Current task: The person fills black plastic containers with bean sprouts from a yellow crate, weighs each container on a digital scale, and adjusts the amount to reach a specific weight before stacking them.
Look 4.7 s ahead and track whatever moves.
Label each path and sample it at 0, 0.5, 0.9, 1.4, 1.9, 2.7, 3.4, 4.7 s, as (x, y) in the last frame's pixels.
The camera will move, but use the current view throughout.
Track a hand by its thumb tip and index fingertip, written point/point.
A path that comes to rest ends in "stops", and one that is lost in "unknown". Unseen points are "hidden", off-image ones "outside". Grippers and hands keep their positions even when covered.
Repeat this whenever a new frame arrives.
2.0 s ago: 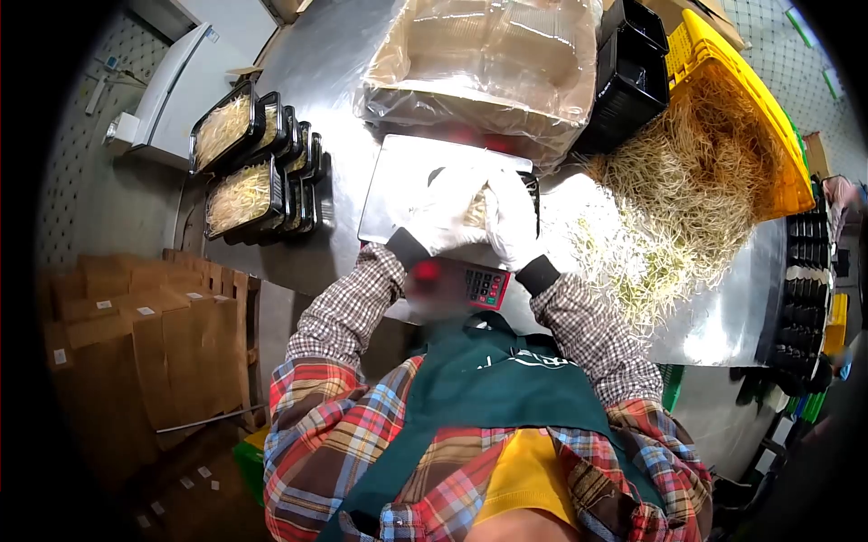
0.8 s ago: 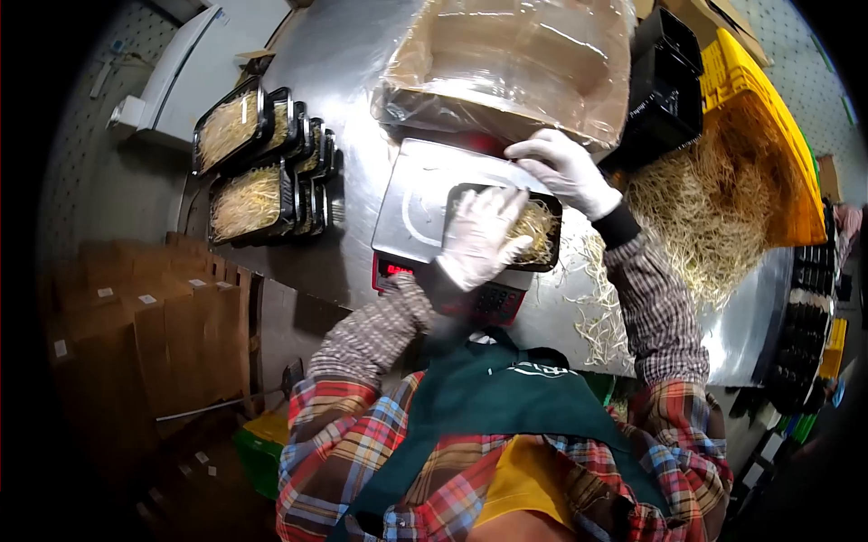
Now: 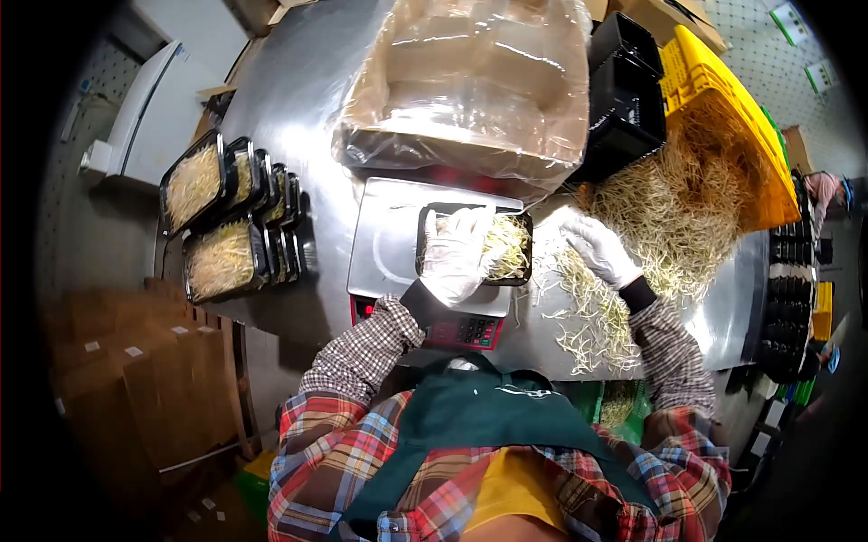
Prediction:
black tray of bean sprouts: (477, 245) (470, 243) (480, 245) (480, 245) (480, 240) (486, 239) (471, 233) (199, 243)
clear plastic lid: hidden hidden hidden (511, 181) (486, 233) (489, 238) (472, 234) (182, 252)
left hand: (497, 251)/(489, 207) (479, 166)/(474, 138) (468, 63)/(456, 59) (459, 191)/(466, 157) (451, 203)/(448, 155) (490, 239)/(473, 193) (432, 201)/(433, 196) (188, 264)/(149, 234)
right hand: (569, 242)/(563, 224) (501, 240)/(506, 206) (604, 277)/(619, 251) (588, 179)/(608, 134) (535, 208)/(536, 200) (514, 207)/(513, 211) (522, 231)/(529, 230) (302, 174)/(307, 163)

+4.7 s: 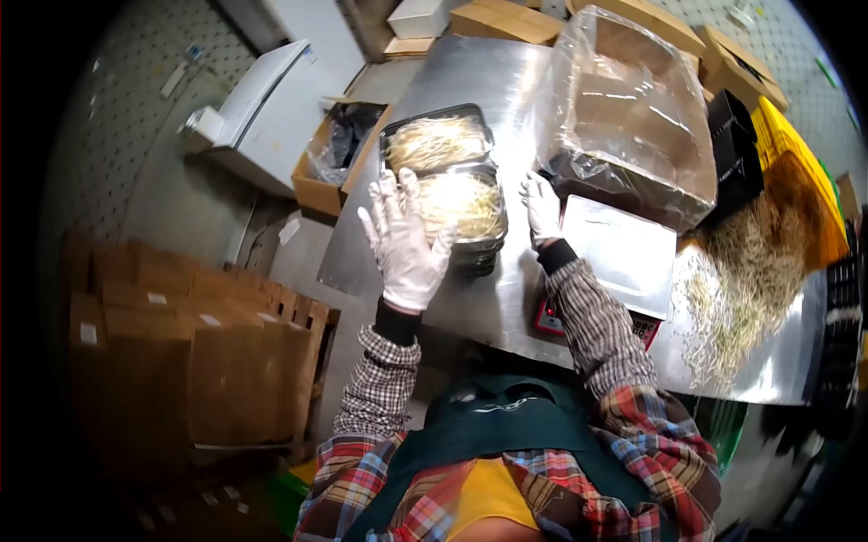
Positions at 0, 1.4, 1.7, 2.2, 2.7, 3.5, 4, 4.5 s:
black tray of bean sprouts: (453, 206) (446, 222) (427, 192) (405, 83) (397, 70) (401, 54) (388, 50) (388, 50)
stack of filled black trays: (468, 249) (456, 245) (440, 220) (420, 108) (415, 99) (413, 87) (405, 88) (405, 88)
stack of filled black trays: (438, 142) (425, 158) (420, 135) (424, 51) (423, 47) (427, 47) (428, 57) (428, 57)
clear plastic lid: (453, 203) (454, 206) (431, 173) (405, 74) (400, 62) (401, 51) hidden hidden
left hand: (454, 218)/(404, 172) (433, 195)/(418, 157) (417, 163)/(408, 127) (398, 60)/(400, 42) (396, 50)/(397, 34) (390, 37)/(389, 23) (561, 203)/(559, 163) (710, 363)/(735, 343)
right hand: (525, 181)/(523, 174) (482, 211)/(476, 215) (471, 191)/(473, 192) (452, 106)/(458, 107) (448, 92)/(451, 95) (553, 217)/(564, 196) (650, 338)/(668, 318) (717, 370)/(728, 360)

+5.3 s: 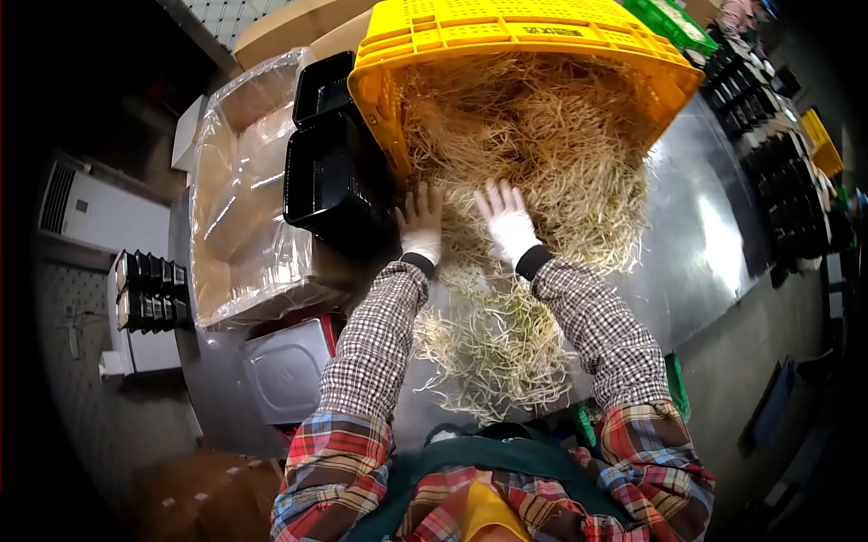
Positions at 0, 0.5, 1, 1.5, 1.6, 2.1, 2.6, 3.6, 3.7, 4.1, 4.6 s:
bunch of bean sprouts: (464, 217) (470, 206) (474, 297) (472, 330) (471, 333) (498, 269) (448, 331) (433, 332) (429, 338) (420, 322) (426, 320)
left hand: (435, 239)/(433, 186) (434, 212)/(436, 187) (407, 312)/(408, 246) (464, 369)/(445, 307) (455, 368)/(442, 309) (448, 355)/(446, 324) (442, 361)/(419, 299) (434, 388)/(414, 348) (423, 398)/(415, 386) (270, 284)/(257, 270) (308, 135)/(291, 135)
right hand: (487, 246)/(480, 190) (507, 190)/(480, 165) (532, 281)/(492, 210) (506, 356)/(471, 294) (514, 357)/(473, 302) (534, 273)/(516, 244) (477, 355)/(444, 293) (461, 335)/(441, 285) (456, 346)/(436, 282) (438, 343)/(429, 279) (450, 321)/(432, 280)

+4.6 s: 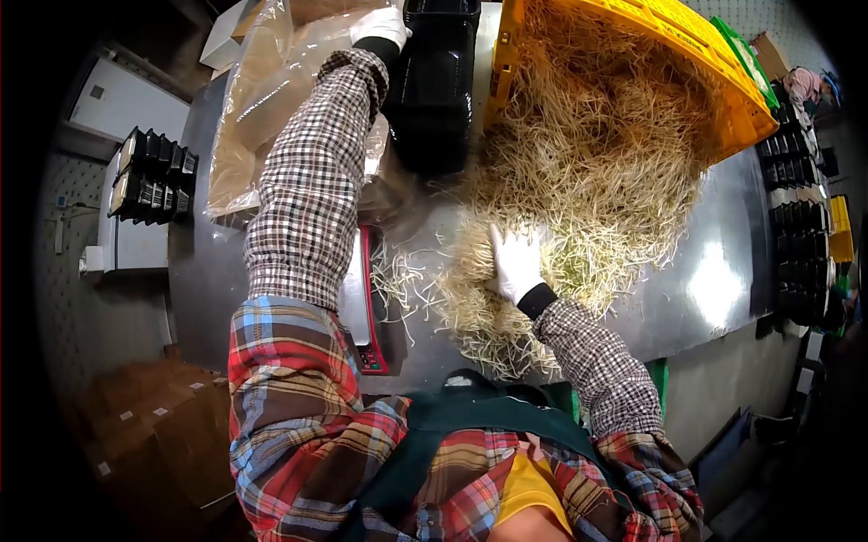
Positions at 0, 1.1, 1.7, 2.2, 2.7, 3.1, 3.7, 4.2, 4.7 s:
black tray of bean sprouts: (439, 19) (445, 285) (300, 309) (299, 314) (305, 311) (295, 319) (304, 306) (304, 315) (324, 312)
bunch of bean sprouts: (479, 257) (454, 270) (305, 298) (305, 312) (316, 307) (294, 318) hidden hidden hidden
left hand: (414, 33)/(392, 27) (400, 287)/(395, 254) (304, 326)/(268, 275) (297, 309)/(282, 284) (301, 304)/(289, 281) (241, 307)/(242, 297) (315, 328)/(301, 288) (303, 348)/(290, 296) (314, 340)/(299, 302)
right hand: (502, 264)/(498, 218) (440, 276)/(420, 256) (294, 314)/(272, 295) (324, 329)/(288, 281) (377, 275)/(376, 270) (453, 276)/(440, 233) (305, 310)/(303, 291) (317, 336)/(288, 300) (273, 271)/(270, 264)

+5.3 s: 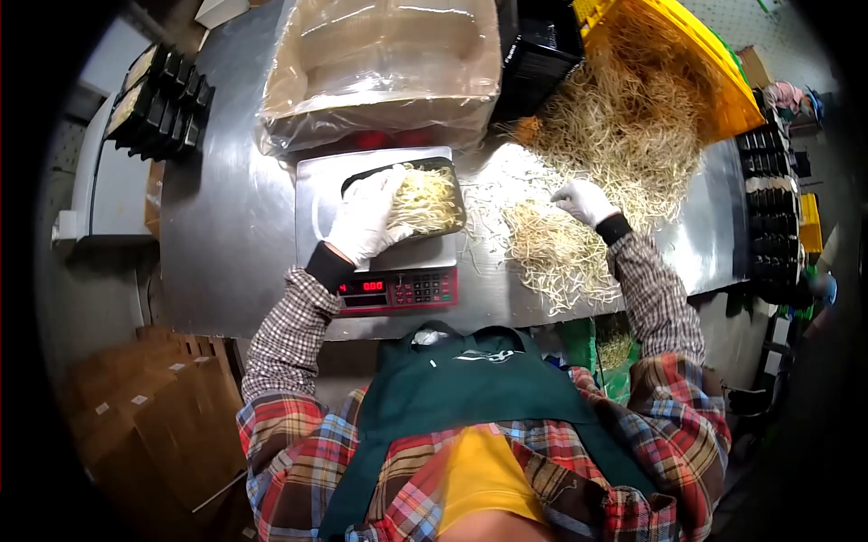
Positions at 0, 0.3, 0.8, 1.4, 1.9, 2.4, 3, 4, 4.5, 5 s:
clear plastic lid: hidden hidden hidden hidden hidden hidden (408, 83) (397, 202) (413, 194) (411, 201)
left hand: (409, 227)/(405, 173) (360, 227)/(373, 198) (303, 230)/(299, 207) (398, 203)/(393, 173) (389, 74)/(372, 67) (392, 25)/(398, 23) (409, 89)/(398, 86) (379, 221)/(392, 203) (402, 190)/(391, 155) (405, 204)/(384, 168)
right hand: (556, 205)/(554, 201) (556, 220)/(550, 203) (551, 163)/(542, 160) (425, 212)/(413, 175) (527, 195)/(536, 166) (527, 169)/(545, 136) (506, 151)/(522, 117) (434, 189)/(423, 149) (429, 151)/(429, 150) (435, 163)/(435, 164)

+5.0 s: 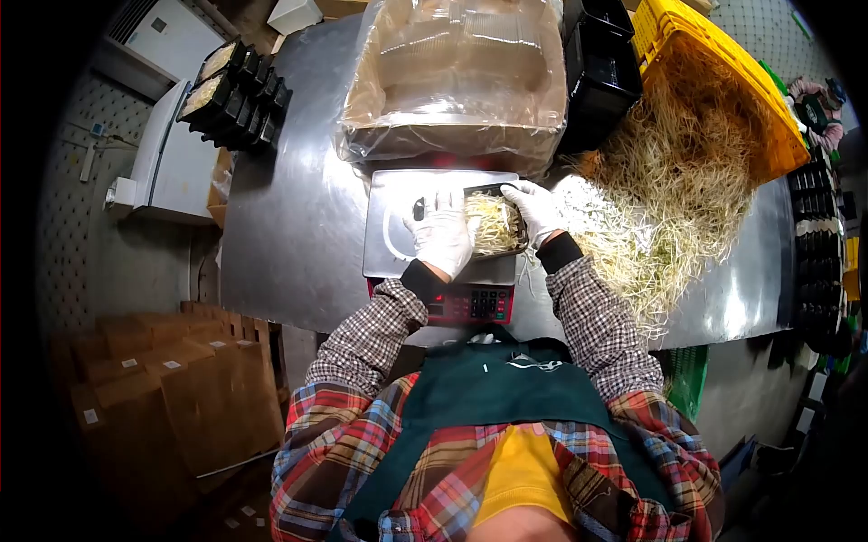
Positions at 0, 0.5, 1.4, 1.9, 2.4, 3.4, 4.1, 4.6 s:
black tray of bean sprouts: (477, 224) (469, 225) (298, 233) (315, 242) stops
clear plastic lid: (477, 221) (469, 222) (295, 229) (310, 240) stops
bunch of bean sprouts: hidden hidden hidden hidden (715, 194) (740, 200) (661, 227) (638, 201)
left hand: (472, 222)/(455, 187) (423, 198)/(423, 195) (273, 254)/(281, 253) (623, 215)/(628, 174) (705, 153)/(694, 161) (743, 200)/(735, 198) (640, 239)/(650, 184) (634, 199)/(603, 191)
right hand: (502, 187)/(503, 188) (511, 211)/(518, 204) (601, 299)/(639, 265) (704, 259)/(736, 249) (732, 210)/(733, 233) (746, 213)/(743, 223) (667, 252)/(685, 203) (646, 203)/(658, 187)

